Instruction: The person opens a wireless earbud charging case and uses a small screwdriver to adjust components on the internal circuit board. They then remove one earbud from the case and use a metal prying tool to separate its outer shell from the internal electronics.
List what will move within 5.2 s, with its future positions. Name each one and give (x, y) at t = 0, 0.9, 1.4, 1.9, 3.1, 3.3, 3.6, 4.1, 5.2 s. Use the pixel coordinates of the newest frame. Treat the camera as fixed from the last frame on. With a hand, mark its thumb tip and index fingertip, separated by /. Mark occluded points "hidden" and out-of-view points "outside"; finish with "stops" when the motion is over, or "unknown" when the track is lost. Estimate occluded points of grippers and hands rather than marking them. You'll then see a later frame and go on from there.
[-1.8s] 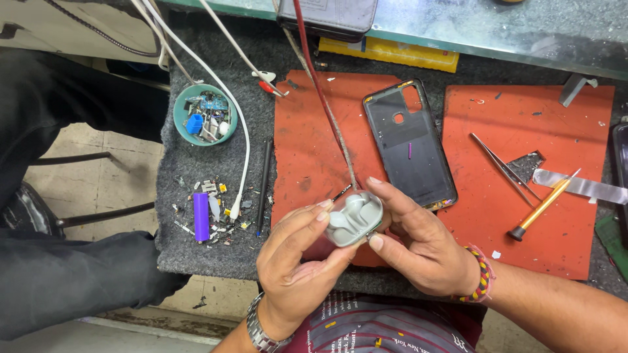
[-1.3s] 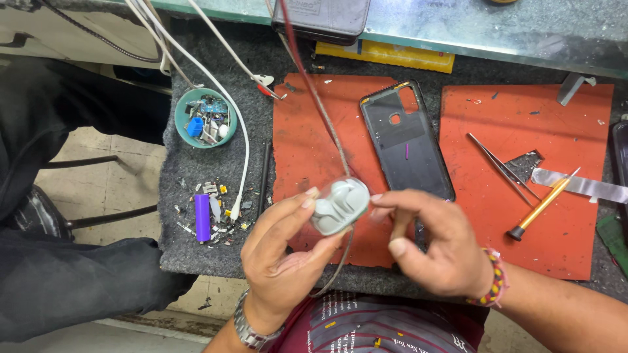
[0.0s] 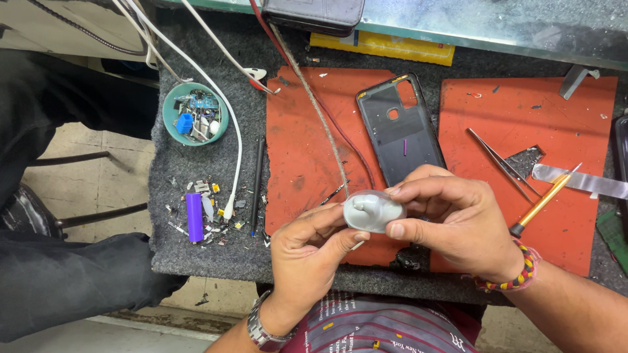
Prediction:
earbud charging case with clear lid: (373, 212) (370, 217) (371, 211) (371, 210) (362, 196) (361, 192) (360, 191) (357, 189) (361, 192)
white wireless earbud: (388, 212) (385, 223) (385, 215) (382, 219) (373, 202) (373, 198) (370, 196) (372, 196) (410, 163)
left hand: (359, 235)/(352, 208) (357, 239)/(358, 201) (358, 234)/(358, 200) (356, 232)/(357, 199) (351, 215)/(353, 181) (350, 213)/(354, 179) (351, 207)/(356, 179) stops
right hand: (398, 229)/(393, 199) (391, 245)/(389, 207) (396, 224)/(387, 197) (412, 199)/(391, 184) (398, 186)/(375, 175) (390, 187)/(373, 174) (386, 191)/(380, 171) (367, 204)/(362, 171) (411, 162)/(402, 159)

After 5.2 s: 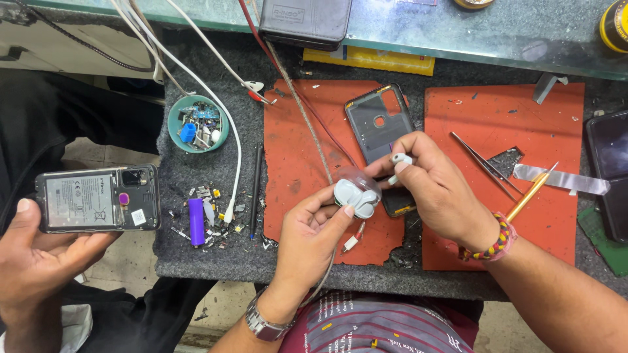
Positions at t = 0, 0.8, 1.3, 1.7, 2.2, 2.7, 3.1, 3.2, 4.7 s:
earbud charging case with clear lid: (356, 193) (369, 163) (384, 124) outside outside outside outside stops
white wireless earbud: (399, 164) (416, 151) (439, 130) outside outside outside (440, 162) (433, 167) (409, 162)
left hand: (350, 209)/(351, 184) (366, 174)/(369, 155) (386, 127)/(385, 109) outside unknown
right hand: (400, 163)/(392, 160) (418, 153)/(415, 146) (438, 132)/(440, 122) outside outside outside (445, 174)/(438, 154) (439, 176)/(431, 157) (453, 165)/(459, 151)

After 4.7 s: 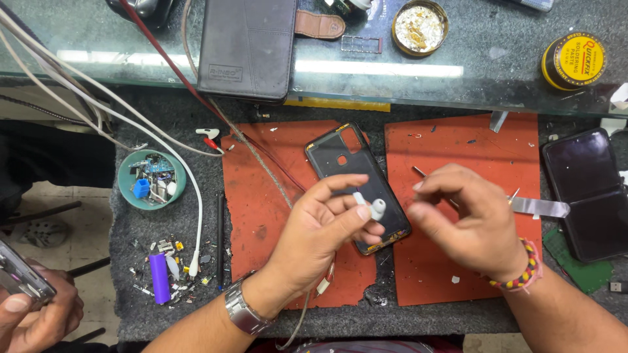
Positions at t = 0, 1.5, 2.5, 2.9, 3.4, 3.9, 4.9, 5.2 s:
white wireless earbud: (372, 207) (387, 225) (389, 232) (377, 228) (383, 226) (384, 236) (383, 245) (381, 242)
left hand: (361, 210)/(368, 185) (379, 242)/(392, 205) (381, 247)/(385, 215) (379, 243)/(369, 222) (375, 238)/(380, 223) (376, 246)/(386, 230) (380, 240)/(382, 236) (380, 235)/(379, 230)
right hand: (416, 208)/(420, 193) (407, 228)/(402, 212) (399, 234)/(393, 221) (398, 240)/(391, 220) (396, 239)/(412, 227) (392, 250)/(423, 248) (393, 258)/(410, 257) (385, 247)/(407, 254)

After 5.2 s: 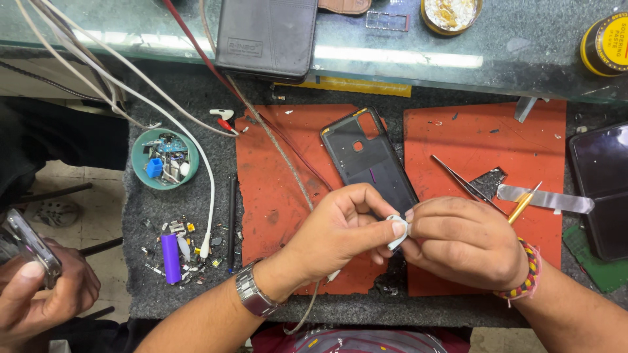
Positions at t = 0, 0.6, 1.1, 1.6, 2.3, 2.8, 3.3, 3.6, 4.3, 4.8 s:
white wireless earbud: (397, 231) (400, 225) (399, 226) (405, 227) (406, 226) (408, 219) (403, 219) (408, 225) (410, 226) (405, 218)
white earbud outer shell cover: hidden hidden hidden hidden hidden hidden hidden hidden (421, 230) (436, 207)
left hand: (397, 224)/(395, 219) (397, 221)/(408, 209) (396, 220)/(403, 211) (397, 222)/(397, 218) (398, 221)/(402, 232) (400, 221)/(399, 228) (399, 229)/(413, 211) (403, 236)/(417, 216) (399, 228)/(418, 217) (394, 215)/(410, 215)
right hand: (401, 237)/(425, 244) (402, 234)/(426, 248) (398, 238)/(425, 244) (410, 240)/(444, 240) (406, 236)/(431, 233) (403, 231)/(421, 232) (414, 219)/(446, 228) (415, 229)/(445, 231) (419, 233)/(440, 222) (435, 221)/(449, 197)

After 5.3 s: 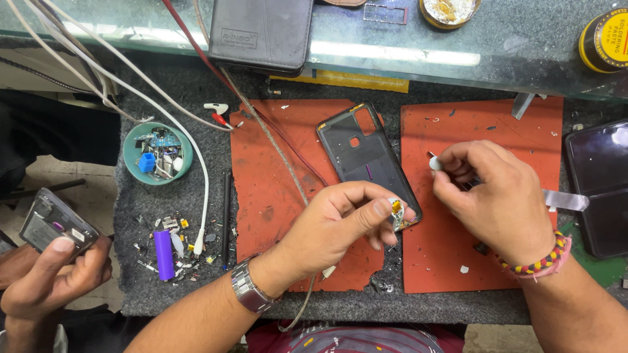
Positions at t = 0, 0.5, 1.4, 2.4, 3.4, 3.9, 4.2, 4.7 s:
white wireless earbud: (395, 211) (388, 199) (379, 188) (398, 208) stops
white earbud outer shell cover: (436, 164) (437, 152) (421, 167) stops
metal tweezers: (461, 180) (470, 172) (485, 158) (489, 258) (501, 263) (468, 276) (501, 245) (500, 223)
left hand: (383, 202)/(401, 210) (374, 192)/(395, 186) (376, 203)/(391, 166) (395, 225)/(405, 187) (394, 228)/(408, 190) (392, 226)/(404, 188) (392, 231)/(405, 195) (391, 229)/(403, 197)
right hand: (438, 172)/(448, 159) (446, 156)/(455, 151) (483, 172)/(483, 159) (426, 228)/(445, 220) (433, 233)/(450, 228) (417, 237)/(424, 237) (438, 231)/(450, 229) (448, 226)/(457, 223)

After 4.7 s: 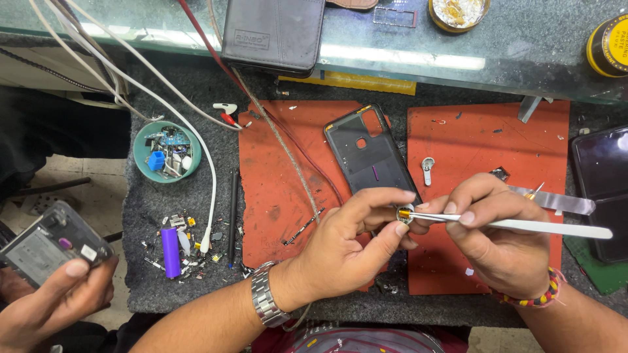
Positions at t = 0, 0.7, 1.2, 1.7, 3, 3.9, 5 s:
metal tweezers: (508, 225) (513, 227) (503, 239) (501, 215) hidden (482, 228) (496, 227)
left hand: (398, 229)/(411, 198) (397, 227)/(406, 209) (397, 223)/(396, 200) (397, 227)/(397, 209) (402, 225)/(405, 195) (399, 226)/(409, 192) (405, 234)/(413, 198)
right hand: (456, 228)/(464, 224) (454, 225)/(461, 219) (441, 228)/(451, 225) (455, 219)/(461, 214) (414, 224)/(422, 211) (428, 226)/(440, 212) (444, 222)/(444, 208)

